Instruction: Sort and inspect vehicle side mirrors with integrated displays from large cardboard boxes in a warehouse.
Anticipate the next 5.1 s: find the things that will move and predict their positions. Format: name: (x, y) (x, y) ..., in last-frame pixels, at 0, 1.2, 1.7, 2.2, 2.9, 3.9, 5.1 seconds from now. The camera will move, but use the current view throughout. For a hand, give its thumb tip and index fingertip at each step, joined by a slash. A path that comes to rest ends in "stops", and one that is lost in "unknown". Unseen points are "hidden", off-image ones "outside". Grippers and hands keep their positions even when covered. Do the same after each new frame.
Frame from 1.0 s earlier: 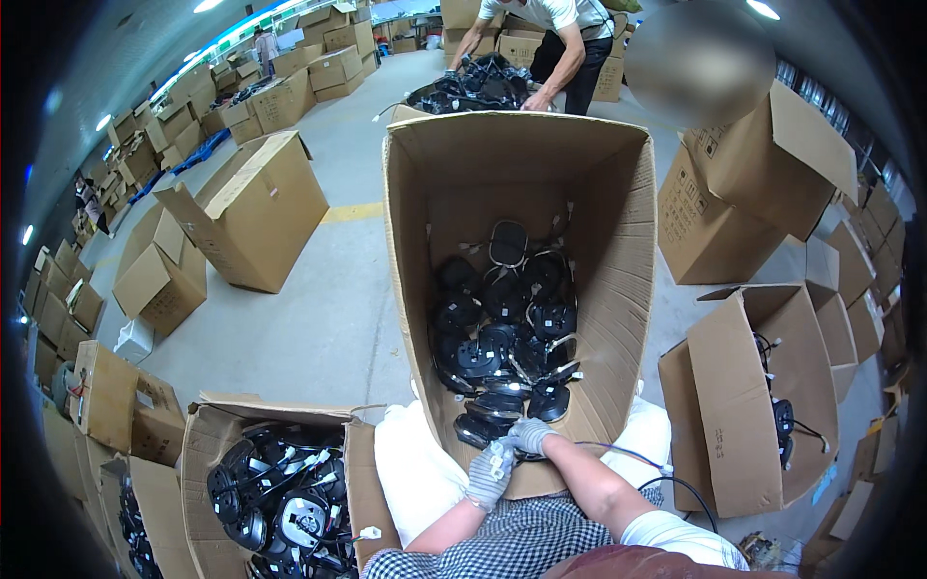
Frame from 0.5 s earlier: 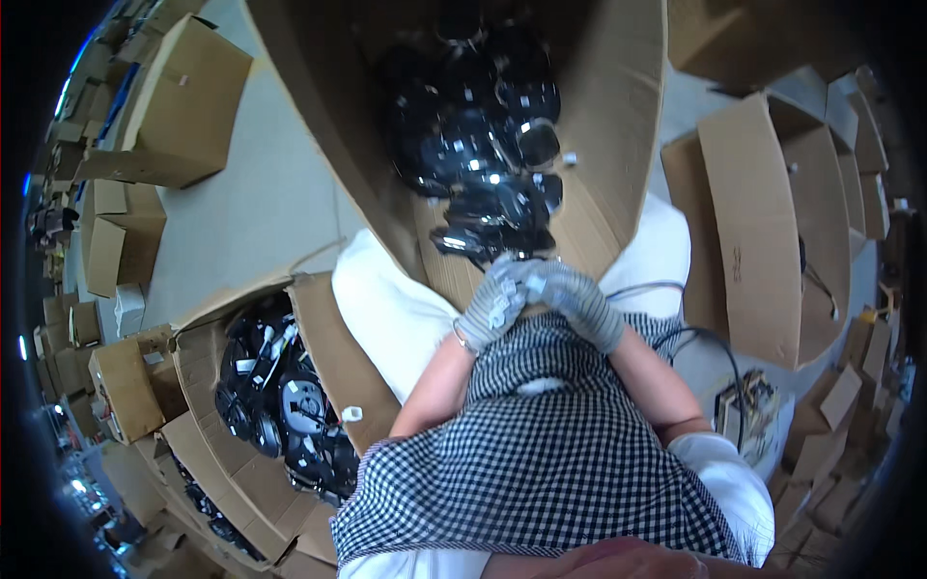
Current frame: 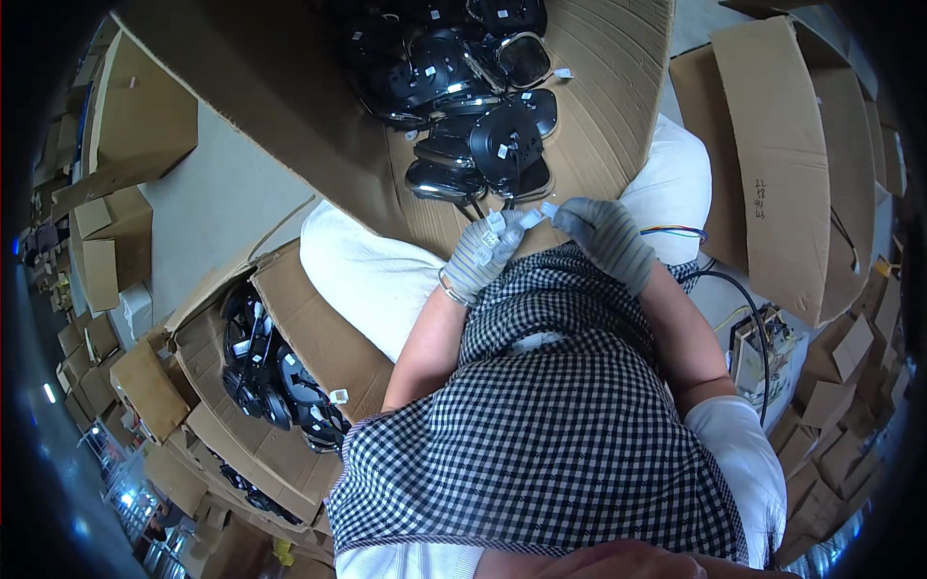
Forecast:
bunch of black display mirrors with cables: (481, 156) (477, 154) (479, 147) (480, 174) (477, 172) (464, 171) (464, 157)
white test connector with cable: (552, 213) (559, 240) (566, 245) (552, 244) (564, 265) (597, 128) (543, 228)
left hand: (523, 232)/(526, 217) (547, 238)/(544, 223) (549, 239)/(539, 242) (524, 241)/(521, 239) (538, 275)/(535, 268) (532, 248)/(524, 250) (536, 230)/(552, 212)
right hand: (557, 219)/(558, 216) (520, 167)/(526, 126) (527, 146)/(537, 114) (563, 253)/(567, 244) (575, 272)/(583, 267) (582, 126)/(600, 135) (557, 240)/(545, 228)

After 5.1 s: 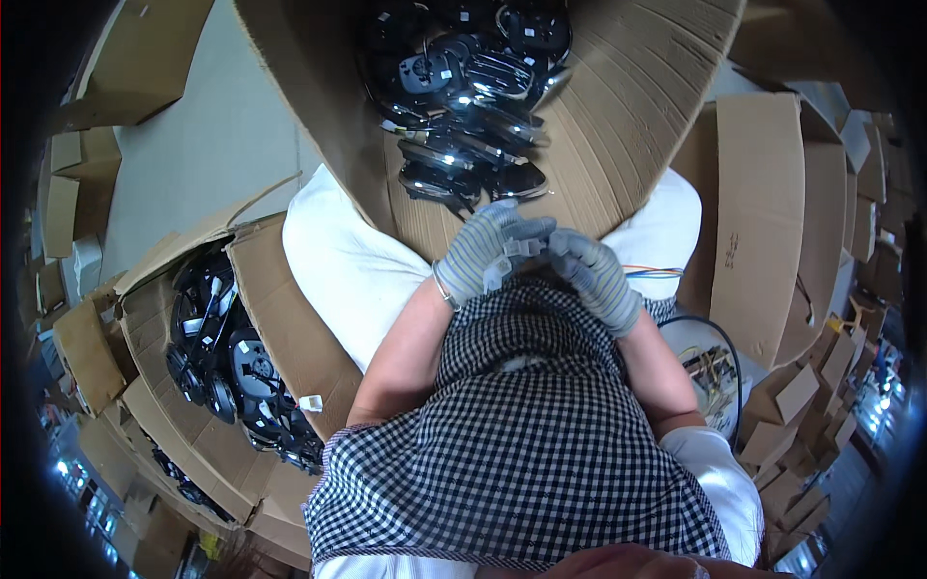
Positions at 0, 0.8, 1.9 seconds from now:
white test connector with cable: (542, 248) (542, 242) (594, 134)
left hand: (528, 249)/(545, 235) (509, 232)/(514, 219) (517, 242)/(533, 243)
right hand: (555, 261)/(542, 248) (561, 253)/(559, 269) (589, 141)/(583, 151)

